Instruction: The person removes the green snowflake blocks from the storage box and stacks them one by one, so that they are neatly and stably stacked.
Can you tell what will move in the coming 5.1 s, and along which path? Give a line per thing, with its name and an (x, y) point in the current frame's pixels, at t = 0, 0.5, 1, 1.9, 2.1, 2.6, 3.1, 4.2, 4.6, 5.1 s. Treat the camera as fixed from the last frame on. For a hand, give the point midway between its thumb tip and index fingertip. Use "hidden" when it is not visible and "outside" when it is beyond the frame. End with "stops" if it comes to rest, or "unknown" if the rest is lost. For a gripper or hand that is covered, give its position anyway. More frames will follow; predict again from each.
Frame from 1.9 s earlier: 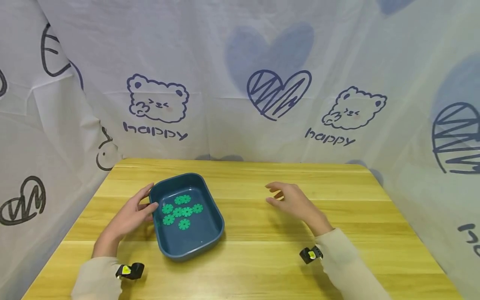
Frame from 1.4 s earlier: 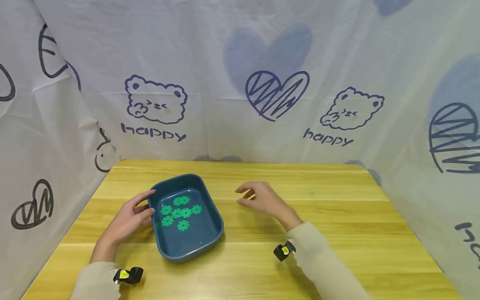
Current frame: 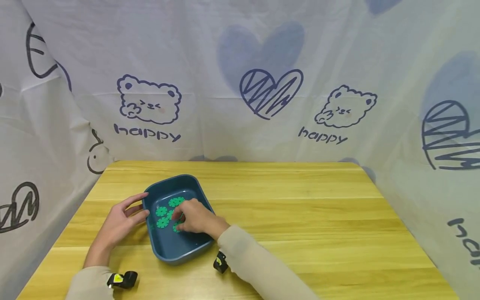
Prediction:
green snowflake block: (177, 227) (178, 227) (178, 229) (180, 229) (182, 225) (203, 213) (227, 211) (262, 213) (265, 216) (266, 219)
right hand: (176, 221) (179, 222) (179, 225) (180, 224) (183, 221) (203, 211) (225, 209) (259, 211) (261, 214) (262, 217)

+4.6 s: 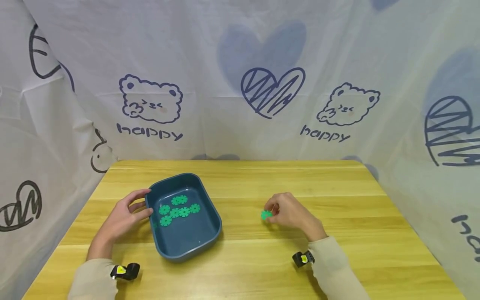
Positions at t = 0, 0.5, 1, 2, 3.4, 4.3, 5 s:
right hand: (262, 213) (263, 216) (262, 217) (260, 214) (195, 208) (180, 211) (185, 211)

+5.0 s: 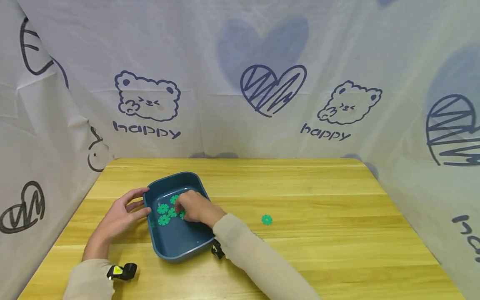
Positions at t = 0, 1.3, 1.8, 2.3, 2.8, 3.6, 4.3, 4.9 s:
green snowflake block: (182, 215) (183, 218) (220, 205) (249, 209) (261, 212) (267, 218) stops
right hand: (183, 211) (183, 215) (218, 204) (245, 206) (256, 210) (263, 215) stops

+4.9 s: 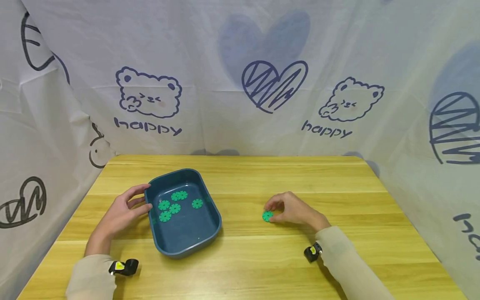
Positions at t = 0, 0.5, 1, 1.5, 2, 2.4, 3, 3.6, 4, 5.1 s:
right hand: (263, 213) (262, 213) (262, 214) (260, 210) (231, 198) (202, 200) (193, 204) (195, 205) (194, 208) (195, 210)

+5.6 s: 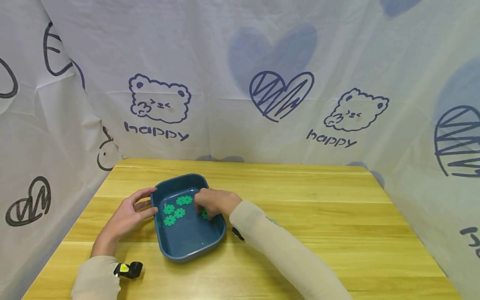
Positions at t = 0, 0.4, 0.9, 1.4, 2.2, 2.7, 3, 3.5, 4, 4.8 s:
green snowflake block: (205, 214) (205, 214) (205, 214) (206, 214) (206, 217) (203, 220) (204, 220) (203, 221) (199, 211) (226, 205)
right hand: (204, 213) (205, 212) (206, 212) (207, 212) (208, 213) (207, 215) (205, 217) (205, 217) (199, 208) (226, 205)

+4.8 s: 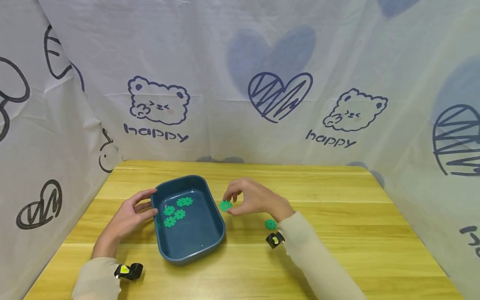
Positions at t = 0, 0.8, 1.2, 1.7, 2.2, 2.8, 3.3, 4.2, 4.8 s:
green snowflake block: (226, 206) (261, 212) (269, 217) (271, 221) stops
right hand: (225, 205) (258, 211) (265, 215) (268, 220) stops

